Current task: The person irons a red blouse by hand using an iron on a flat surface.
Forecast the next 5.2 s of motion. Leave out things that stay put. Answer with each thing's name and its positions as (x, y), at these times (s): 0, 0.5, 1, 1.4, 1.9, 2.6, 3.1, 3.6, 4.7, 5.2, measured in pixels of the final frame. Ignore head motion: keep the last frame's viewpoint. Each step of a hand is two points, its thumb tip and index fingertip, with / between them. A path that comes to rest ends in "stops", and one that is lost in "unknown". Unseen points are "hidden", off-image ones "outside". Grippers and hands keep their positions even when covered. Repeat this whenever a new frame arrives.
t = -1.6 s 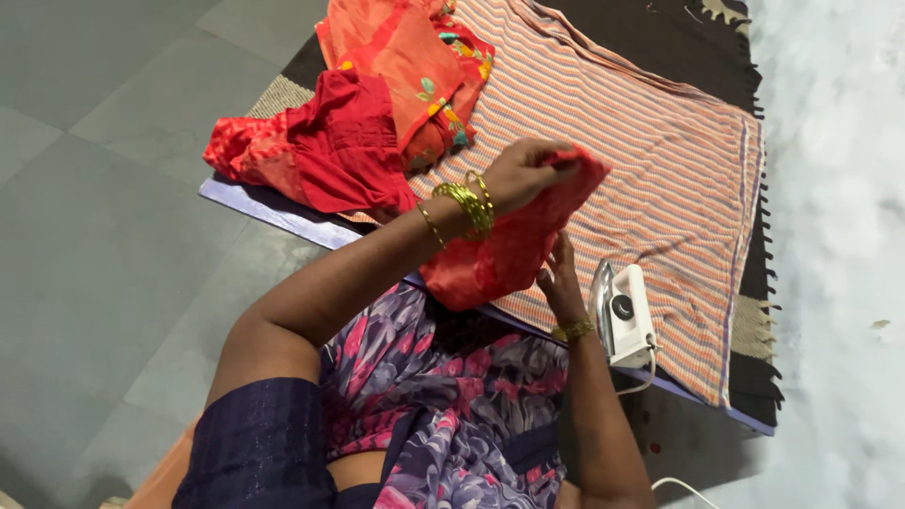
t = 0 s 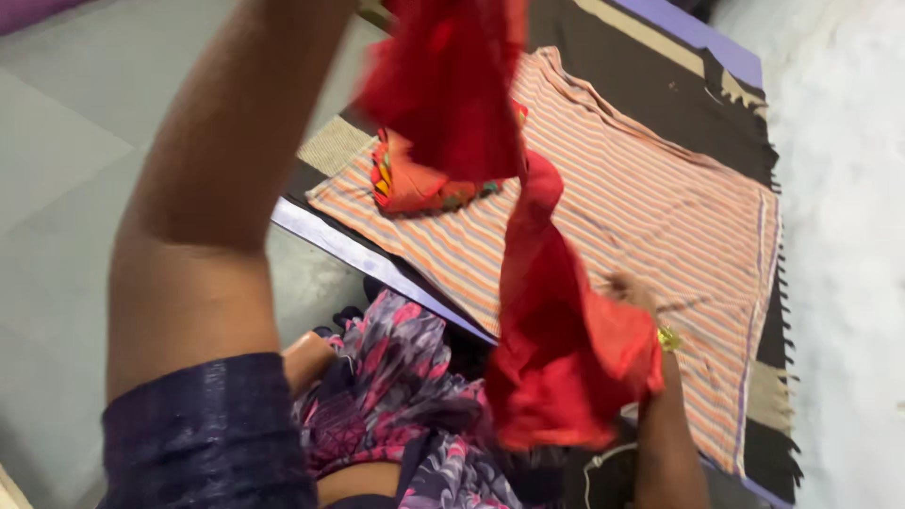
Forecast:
red blouse: (534, 191) (405, 196) (408, 216) (389, 201) (473, 237) (477, 221) (480, 229) (482, 252) (581, 214) (577, 235)
white electric iron: (620, 364) (620, 364) (620, 364) (620, 364) (609, 353) (595, 338) (670, 362) (685, 363) stops
right hand: (596, 305)/(594, 288) (500, 367)/(520, 309) (642, 254)/(653, 244) (512, 307)/(530, 293) (721, 277)/(699, 254) (615, 351)/(625, 345) (696, 370)/(705, 377) (652, 305)/(653, 309) (734, 375)/(735, 365) (718, 391)/(716, 387)

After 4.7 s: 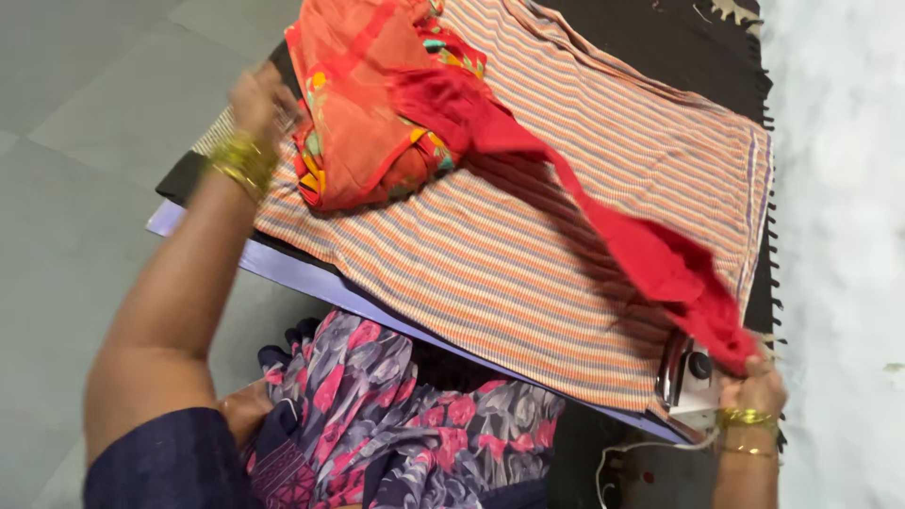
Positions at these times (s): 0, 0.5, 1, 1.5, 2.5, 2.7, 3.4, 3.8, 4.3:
red blouse: (573, 184) (570, 212) (516, 236) (496, 317) (505, 314) (496, 314) (488, 318) (491, 322) (496, 316)
left hand: (268, 67)/(278, 84) (452, 102)/(423, 78) (344, 90)/(347, 79) (390, 266)/(404, 233) (484, 188)/(482, 184) (397, 161)/(393, 149) (443, 228)/(447, 211) (438, 206)/(444, 194) (447, 184)/(444, 178)
right hand: (753, 353)/(754, 340) (735, 367)/(732, 362) (757, 404)/(754, 391) (630, 376)/(634, 369) (605, 261)/(615, 262) (677, 309)/(693, 303) (618, 295)/(625, 286) (635, 284)/(637, 287) (638, 266)/(639, 266)

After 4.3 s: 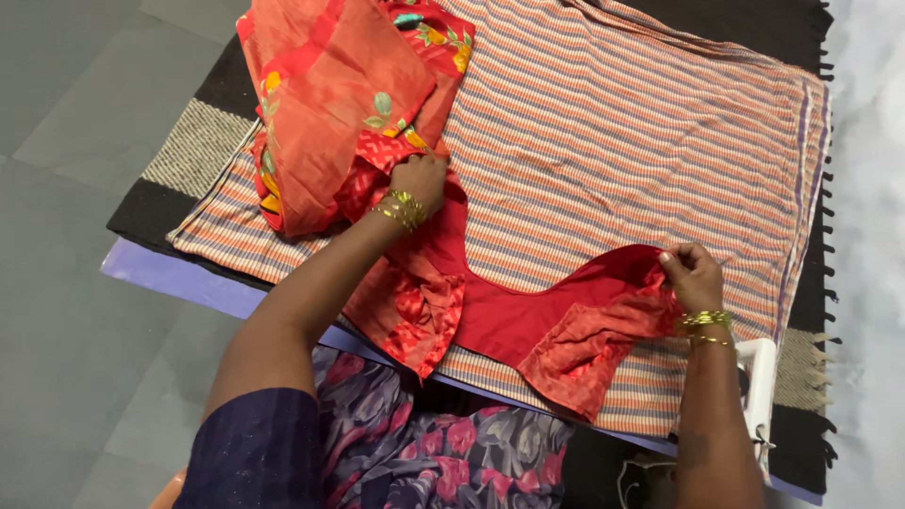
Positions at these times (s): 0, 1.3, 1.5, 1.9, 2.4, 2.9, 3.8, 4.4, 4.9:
red blouse: (502, 320) (504, 327) (503, 325) (500, 329) (490, 327) (499, 303) (480, 303) (503, 326) (524, 315)
left hand: (438, 176)/(436, 169) (475, 178)/(484, 172) (478, 157)/(481, 148) (432, 255)/(434, 240) (361, 319)/(365, 290) (425, 201)/(397, 153) (349, 310)/(370, 304) (513, 302)/(511, 291) (603, 227)/(594, 230)
right hand: (663, 255)/(665, 254) (536, 359)/(545, 334) (534, 361)/(545, 334) (525, 357)/(539, 333) (497, 200)/(493, 199) (514, 160)/(512, 159) (472, 321)/(469, 307) (517, 401)/(542, 353) (539, 371)/(547, 351)

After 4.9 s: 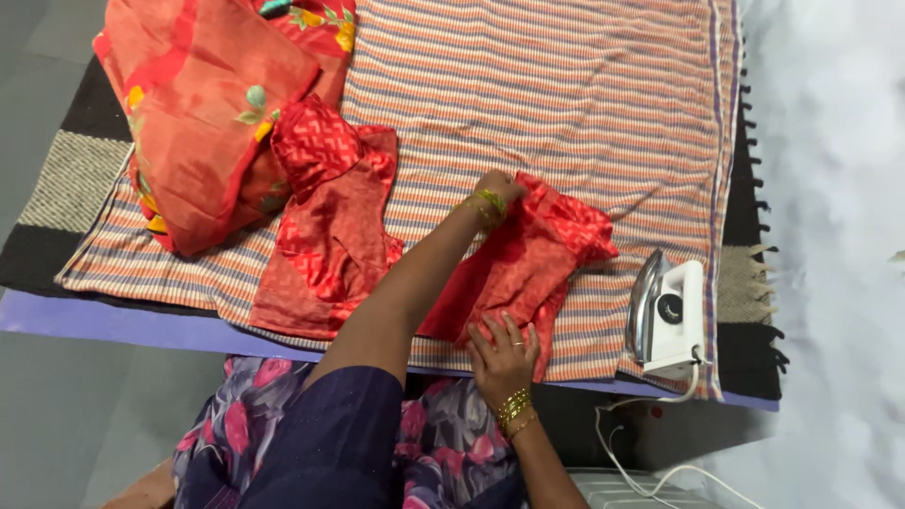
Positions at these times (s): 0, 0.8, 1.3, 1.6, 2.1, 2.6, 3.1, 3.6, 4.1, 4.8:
red blouse: (455, 294) (433, 308) (439, 305) (427, 299) (403, 313) (414, 293) (406, 299) (400, 298) (404, 306) (436, 284)
white electric iron: (667, 312) (667, 312) (667, 312) (667, 312) (647, 308) (650, 307) (498, 299) (490, 318) (498, 292) (337, 259)
left hand: (523, 194)/(516, 198) (507, 211)/(505, 181) (411, 362)/(422, 313) (295, 272)/(268, 236) (308, 279)/(306, 256) (454, 329)/(442, 319) (430, 369)/(431, 355) (425, 366)/(424, 354) (374, 341)/(370, 323) (266, 274)/(261, 261)
right hand: (470, 345)/(473, 325) (466, 366)/(473, 342) (667, 326)/(713, 308) (520, 327)/(548, 302) (630, 311)/(672, 300) (646, 308)/(666, 311) (500, 290)/(524, 278) (492, 316)/(521, 302) (500, 286)/(528, 275) (327, 241)/(355, 234)

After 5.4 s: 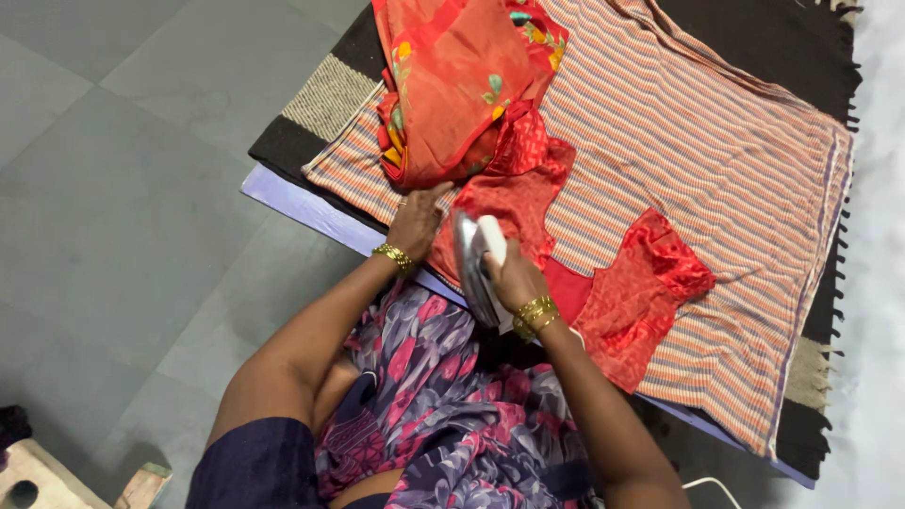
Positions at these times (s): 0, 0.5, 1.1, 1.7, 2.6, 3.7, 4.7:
red blouse: (566, 287) (556, 293) (516, 261) (573, 290) (545, 277) (559, 282) (563, 290)
white electric iron: (481, 269) (556, 222) (539, 255) (510, 279) (576, 329) (614, 299) (658, 355)
left hand: (441, 203)/(444, 179) (457, 240)/(468, 213) (455, 239)/(465, 212) (455, 226)/(458, 192) (456, 244)/(462, 208) stops
right hand: (485, 254)/(507, 246) (566, 197)/(591, 201) (544, 237)/(559, 236) (512, 262)/(529, 263) (586, 314)/(601, 317) (627, 277)/(642, 287) (673, 338)/(690, 345)

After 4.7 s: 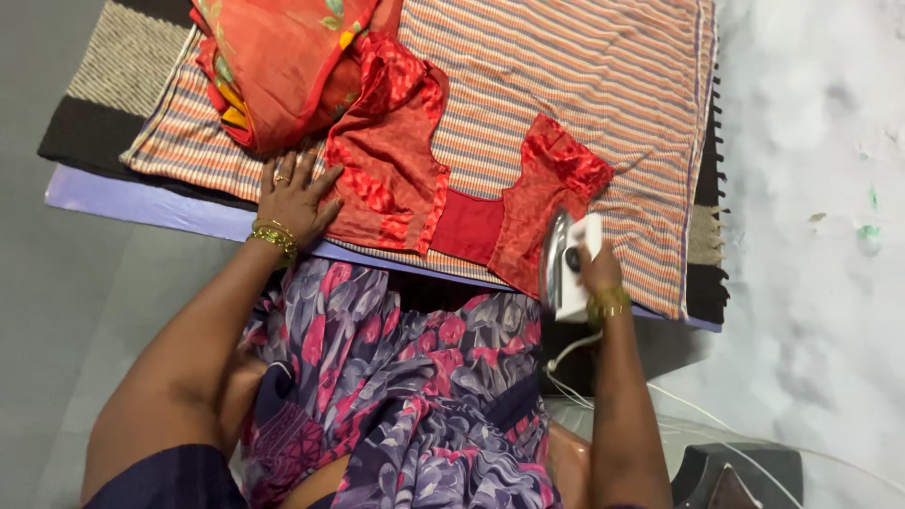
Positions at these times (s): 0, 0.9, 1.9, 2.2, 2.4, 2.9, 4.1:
red blouse: (467, 226) (385, 204) (461, 225) (474, 218) (434, 225) (431, 219) (431, 204)
white electric iron: (570, 264) (422, 211) (348, 221) (438, 254) (471, 226) (461, 256) (462, 244)
left hand: (340, 204)/(338, 167) (329, 198)/(329, 164) (327, 186)/(304, 138) (334, 199)/(330, 162) stops
right hand: (580, 245)/(597, 247) (418, 188)/(443, 181) (339, 210)/(361, 194) (440, 241)/(465, 238) (476, 204)/(495, 208) (465, 233)/(490, 231) (464, 228)/(489, 224)

